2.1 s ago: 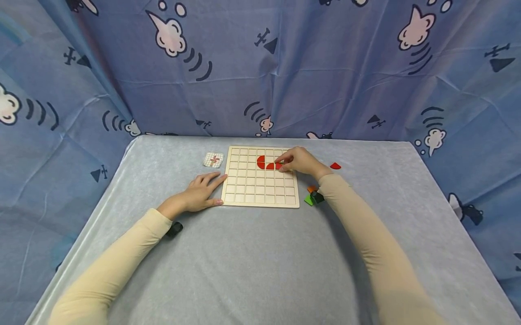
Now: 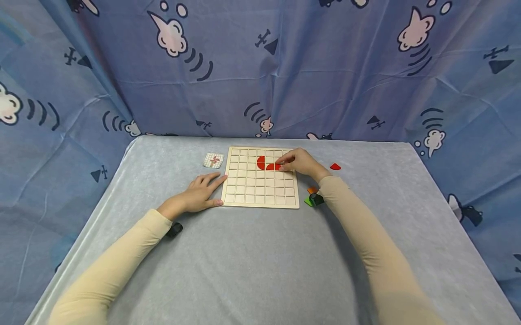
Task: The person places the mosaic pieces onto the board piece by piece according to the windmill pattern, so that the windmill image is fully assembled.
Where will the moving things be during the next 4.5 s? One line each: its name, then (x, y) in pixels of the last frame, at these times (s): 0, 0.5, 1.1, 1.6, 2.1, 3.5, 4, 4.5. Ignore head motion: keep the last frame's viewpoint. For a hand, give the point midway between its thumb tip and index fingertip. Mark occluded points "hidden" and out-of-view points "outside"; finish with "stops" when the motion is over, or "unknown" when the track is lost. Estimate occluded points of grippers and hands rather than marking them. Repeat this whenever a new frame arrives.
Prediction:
red quarter-circle mosaic piece: hidden hidden (313, 167) (313, 167) (313, 167) (302, 166) (288, 168) (270, 168)
right hand: (286, 166) (288, 162) (320, 155) (329, 164) (324, 165) (313, 167) (298, 168) (279, 169)

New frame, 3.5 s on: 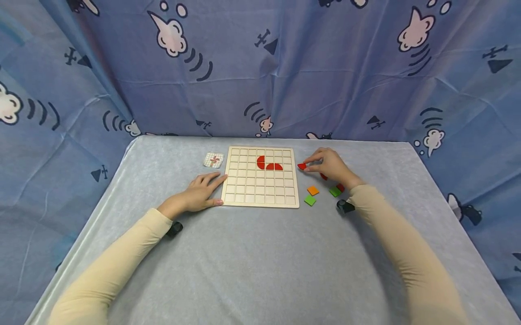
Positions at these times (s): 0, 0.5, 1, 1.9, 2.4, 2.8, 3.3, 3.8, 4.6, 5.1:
red quarter-circle mosaic piece: (302, 166) (287, 168) (269, 168) (252, 171) stops
right hand: (312, 167) (298, 168) (279, 169) (262, 171) stops

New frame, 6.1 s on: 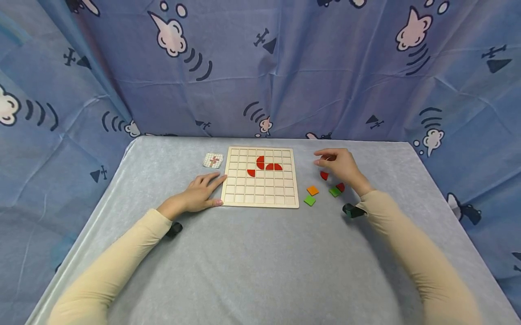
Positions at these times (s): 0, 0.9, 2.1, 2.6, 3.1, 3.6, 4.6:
red quarter-circle mosaic piece: (334, 166) (334, 166) (334, 165) (334, 165) (333, 164) (313, 163) (266, 170)
right hand: (323, 158) (343, 163) (343, 165) (342, 165) (340, 163) (323, 162) (274, 169)

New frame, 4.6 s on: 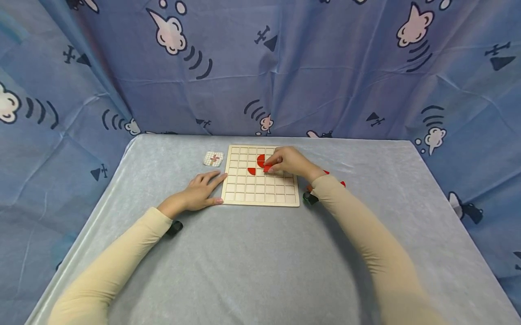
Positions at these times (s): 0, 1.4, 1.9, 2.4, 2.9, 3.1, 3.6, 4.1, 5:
right hand: (275, 168) (267, 171) (267, 171) (267, 171) (276, 161) (291, 155) (328, 163) (334, 173) (335, 174)

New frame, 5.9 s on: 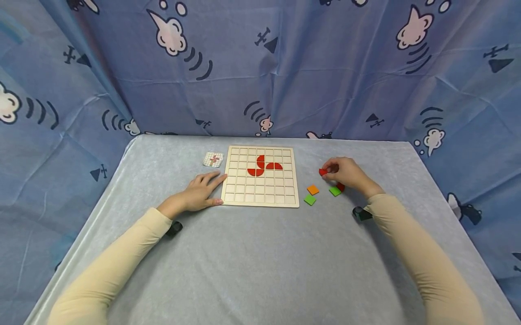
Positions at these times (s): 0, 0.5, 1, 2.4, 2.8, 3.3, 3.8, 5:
red quarter-circle mosaic piece: (322, 172) (320, 169) (318, 174) (308, 172) (294, 170) (275, 171) (270, 173) (268, 173)
right hand: (331, 173) (326, 170) (327, 172) (316, 173) (301, 172) (281, 172) (276, 173) (277, 174)

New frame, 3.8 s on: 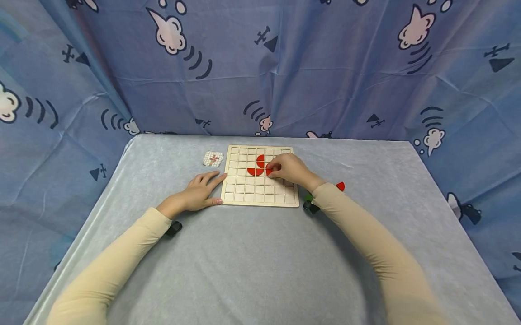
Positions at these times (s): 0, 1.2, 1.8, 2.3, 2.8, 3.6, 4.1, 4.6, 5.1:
right hand: (276, 172) (276, 174) (309, 164) (342, 180) (348, 186) stops

